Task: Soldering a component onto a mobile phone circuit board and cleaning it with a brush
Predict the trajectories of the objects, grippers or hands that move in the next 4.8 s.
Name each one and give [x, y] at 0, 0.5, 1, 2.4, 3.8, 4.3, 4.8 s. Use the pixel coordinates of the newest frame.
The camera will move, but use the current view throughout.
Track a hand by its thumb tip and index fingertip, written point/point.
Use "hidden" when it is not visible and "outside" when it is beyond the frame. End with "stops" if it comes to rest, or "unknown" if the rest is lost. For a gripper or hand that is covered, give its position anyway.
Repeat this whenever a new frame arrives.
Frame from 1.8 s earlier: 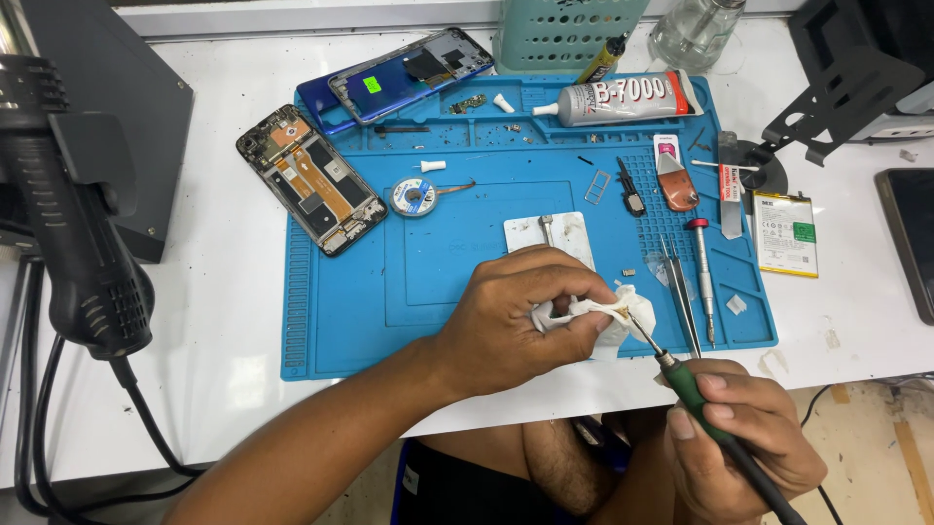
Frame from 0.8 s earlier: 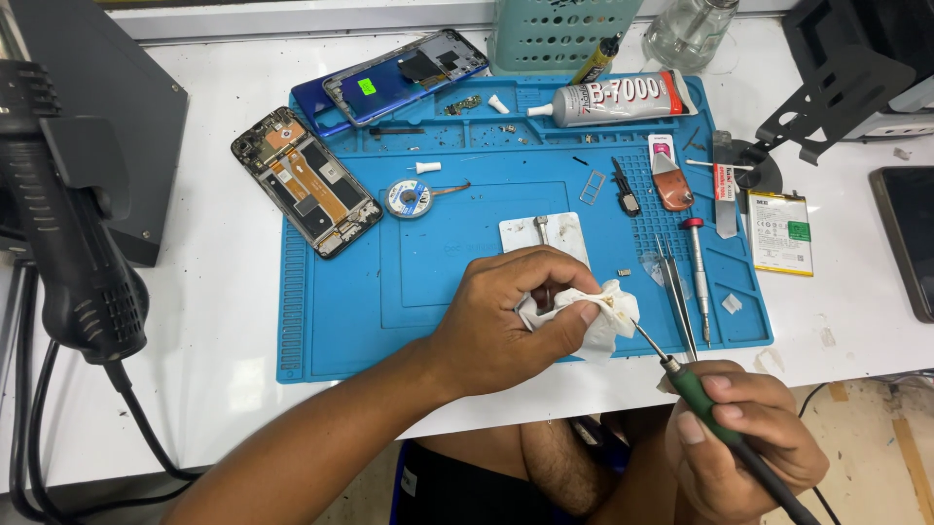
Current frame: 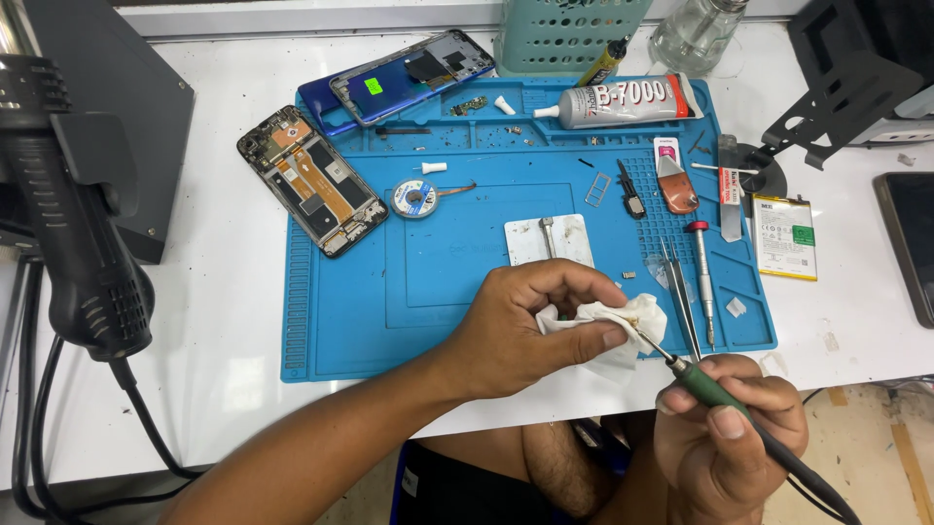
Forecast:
green-handled soldering iron: [725, 404] [720, 400] [740, 388] [726, 382] [709, 395] [711, 395] [739, 375]
white tissue: [619, 322] [614, 336] [604, 320] [588, 308] [605, 321] [591, 308] [515, 192]
left hand: [617, 337]/[618, 302] [623, 334]/[630, 319] [609, 310]/[616, 295] [599, 292]/[606, 281] [613, 325]/[614, 302] [594, 292]/[598, 282] [522, 185]/[522, 160]
right hand: [721, 411]/[727, 391] [718, 409]/[724, 387] [759, 397]/[745, 383] [749, 383]/[731, 390] [691, 410]/[729, 398] [693, 412]/[733, 402] [725, 382]/[748, 372]

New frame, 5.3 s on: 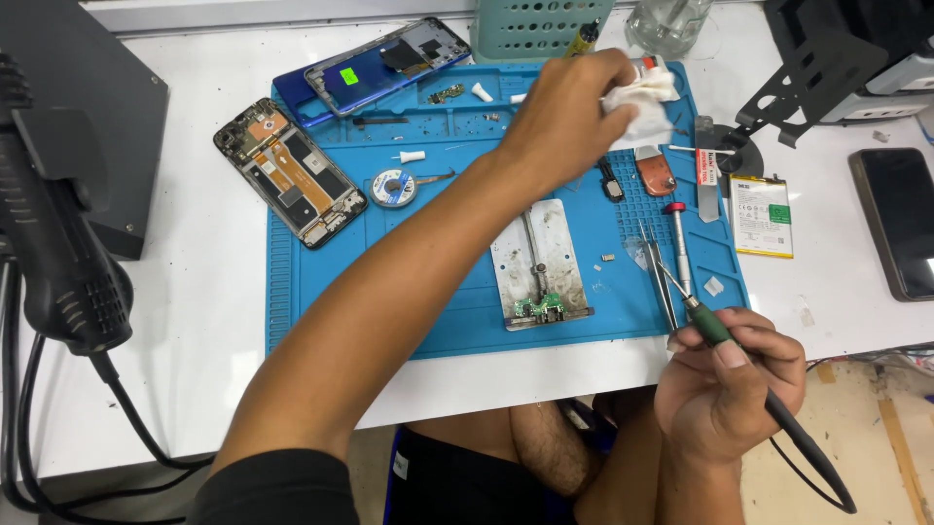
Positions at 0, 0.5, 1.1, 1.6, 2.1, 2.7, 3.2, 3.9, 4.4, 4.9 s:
green-handled soldering iron: [724, 343] [652, 386] [601, 396] stops
white tissue: [639, 105] [655, 134] stops
left hand: [629, 110]/[628, 98] [463, 161]/[459, 134] [464, 181]/[454, 181] [462, 180]/[454, 183] [461, 177]/[452, 182] stops
right hand: [726, 350]/[740, 341] [631, 378]/[653, 371] [580, 397]/[599, 387] [581, 392]/[598, 382] [580, 390]/[598, 383] stops

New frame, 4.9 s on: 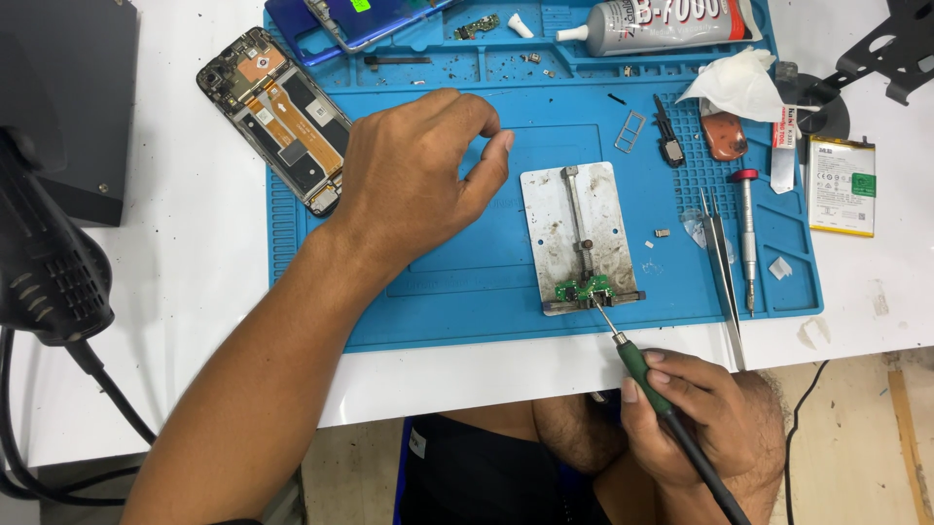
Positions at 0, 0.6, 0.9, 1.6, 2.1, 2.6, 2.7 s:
green-handled soldering iron: [649, 389] [651, 386] [652, 386] [650, 388] [647, 389] [671, 394] [701, 407]
right hand: [629, 378]/[655, 379] [632, 373]/[656, 373] [633, 374]/[658, 374] [628, 379]/[651, 377] [626, 381]/[650, 376] [653, 388]/[680, 385] [688, 395]/[708, 398]

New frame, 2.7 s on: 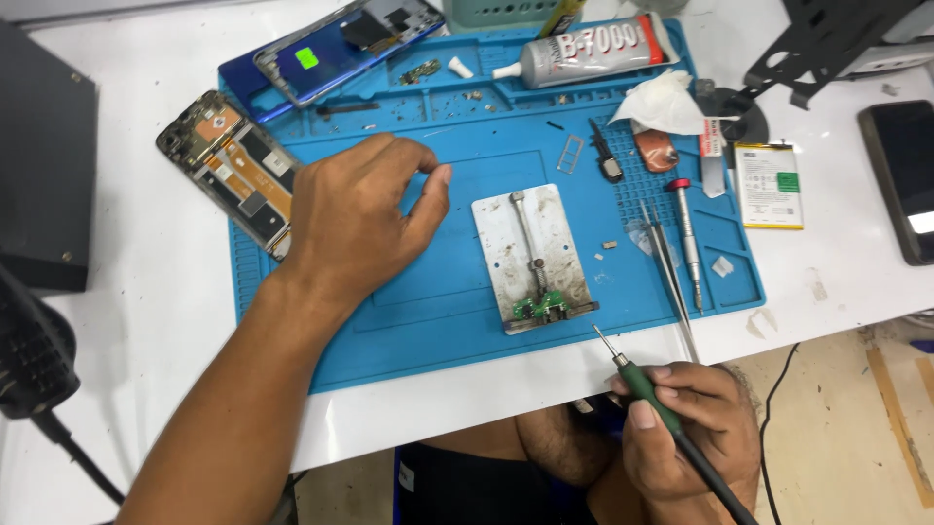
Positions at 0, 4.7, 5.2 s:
left hand: [439, 164]/[428, 174] [309, 363]/[310, 383] [355, 373]/[360, 389]

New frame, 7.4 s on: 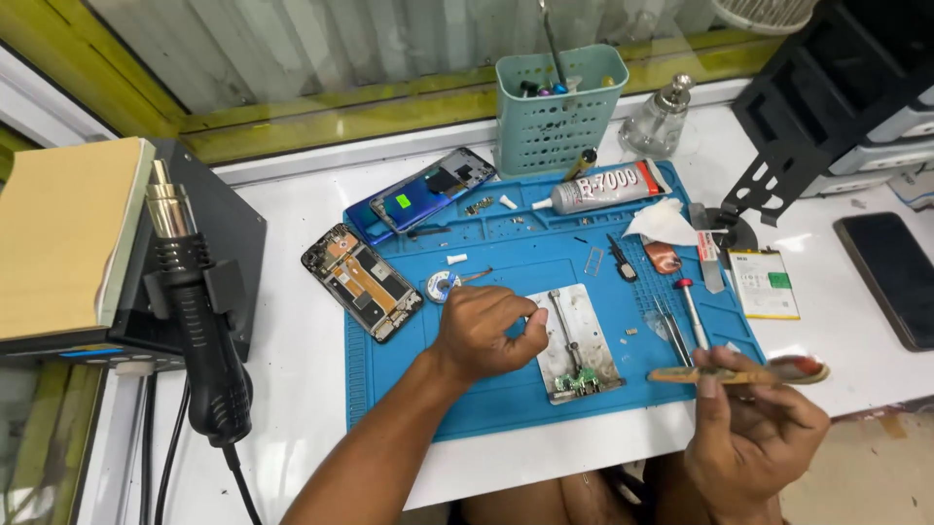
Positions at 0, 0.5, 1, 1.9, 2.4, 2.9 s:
yellow toothbrush: [737, 375] [702, 383] [708, 379] [700, 388] [715, 376] [666, 410]
left hand: [541, 308]/[533, 319] [545, 305]/[535, 315] [545, 309]/[537, 318] [560, 314]/[547, 329] [552, 308]/[540, 320] [539, 301]/[530, 315]
right hand: [710, 384]/[761, 395] [671, 384]/[695, 365] [671, 380]/[680, 365] [663, 387]/[671, 365] [678, 393]/[690, 366] [707, 456]/[689, 403]

